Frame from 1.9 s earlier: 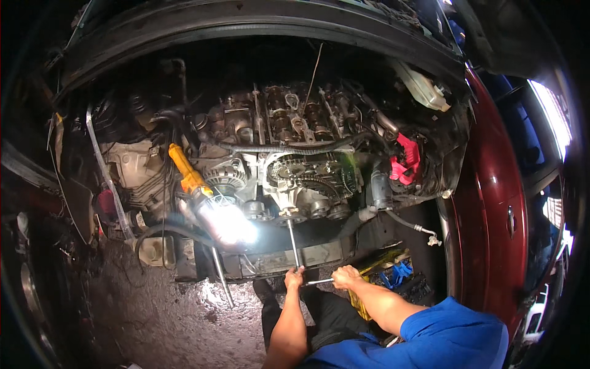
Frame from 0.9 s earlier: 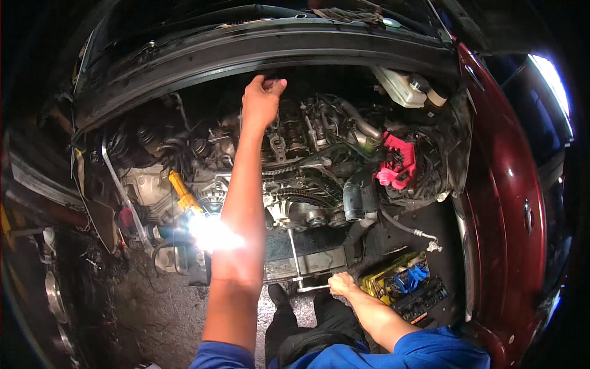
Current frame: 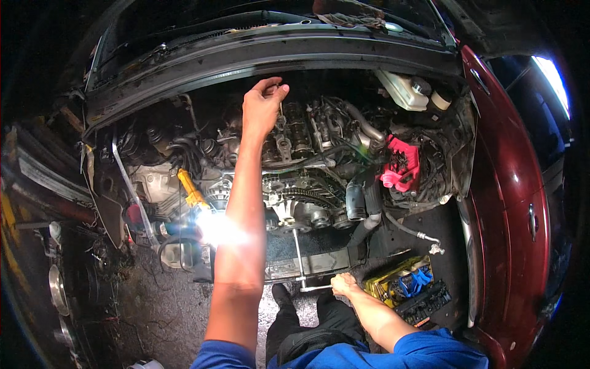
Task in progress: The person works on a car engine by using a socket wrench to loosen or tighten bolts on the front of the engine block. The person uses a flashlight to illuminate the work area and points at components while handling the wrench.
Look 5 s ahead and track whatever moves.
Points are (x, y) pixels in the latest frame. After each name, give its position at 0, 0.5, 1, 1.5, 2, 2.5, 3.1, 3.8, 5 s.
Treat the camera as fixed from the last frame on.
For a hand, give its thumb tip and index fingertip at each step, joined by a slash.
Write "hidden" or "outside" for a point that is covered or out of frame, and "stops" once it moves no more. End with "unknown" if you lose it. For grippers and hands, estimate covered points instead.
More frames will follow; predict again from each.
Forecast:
left hand: (285, 88)/(276, 82) (284, 91)/(271, 83) (294, 264)/(289, 264) (306, 271)/(308, 272) stops

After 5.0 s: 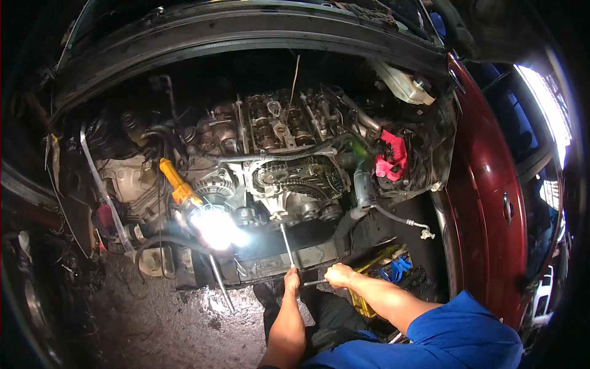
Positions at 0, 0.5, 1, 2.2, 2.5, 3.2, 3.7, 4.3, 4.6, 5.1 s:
left hand: (294, 266)/(299, 270) (294, 265)/(292, 270) (313, 193)/(310, 196) (309, 62)/(297, 57) (305, 61)/(293, 57) (305, 67)/(295, 62) (306, 70)/(290, 62) (299, 248)/(290, 255) (294, 270)/(292, 269) (303, 272)/(294, 269)

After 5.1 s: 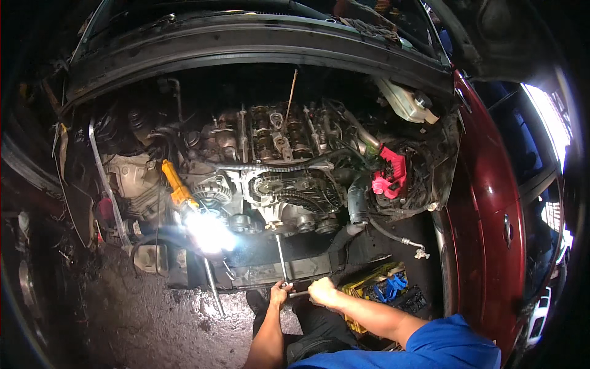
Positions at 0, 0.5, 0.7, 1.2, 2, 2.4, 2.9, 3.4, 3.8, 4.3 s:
left hand: (294, 282)/(286, 279) (284, 273)/(292, 281) (285, 273)/(293, 282) (287, 273)/(292, 280) (296, 284)/(294, 280) (297, 282)/(295, 280) (296, 281)/(293, 286) (291, 281)/(288, 283) (294, 286)/(290, 286) (294, 284)/(294, 286)
right hand: (316, 294)/(319, 293) (325, 293)/(327, 291) (327, 294)/(328, 291) (330, 292)/(331, 289) (322, 293)/(323, 289) (319, 293)/(321, 291) (321, 293)/(321, 291) (323, 292)/(324, 288) (329, 293)/(330, 290) (316, 295)/(317, 289)

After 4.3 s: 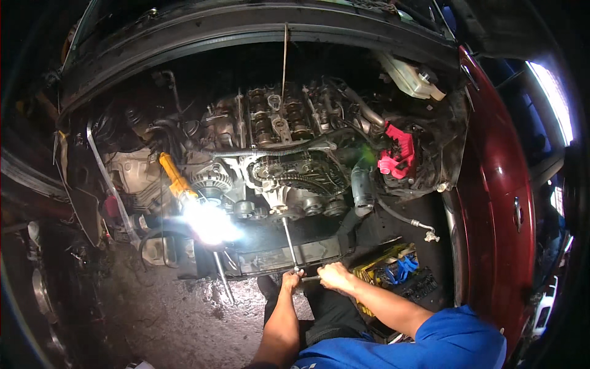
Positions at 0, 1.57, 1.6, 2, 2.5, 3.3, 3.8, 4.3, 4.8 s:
right hand: (324, 279)/(326, 274) (336, 277)/(339, 274) (336, 277)/(338, 274) (321, 281)/(322, 276) (330, 279)/(330, 276) (337, 279)/(339, 274) (318, 283)/(320, 278) (326, 280)/(326, 278) (328, 279)/(328, 277)

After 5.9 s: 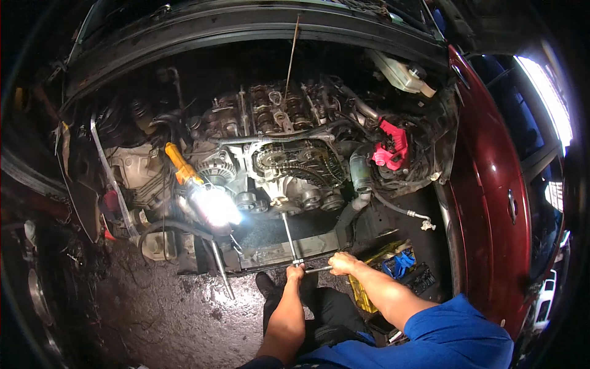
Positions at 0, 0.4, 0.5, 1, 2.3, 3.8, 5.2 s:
right hand: (332, 271)/(334, 266) (332, 272)/(334, 267) (332, 272)/(334, 267) (322, 265)/(328, 256) (300, 110)/(309, 100) (334, 269)/(334, 268) (330, 274)/(333, 268)

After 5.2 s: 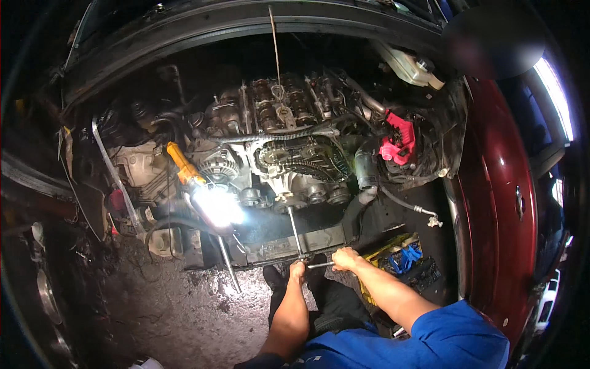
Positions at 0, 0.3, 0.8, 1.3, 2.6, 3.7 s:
right hand: (334, 269)/(337, 263) (333, 268)/(336, 261) (330, 268)/(335, 261) (325, 265)/(323, 262) (337, 258)/(338, 255) (333, 265)/(337, 262)

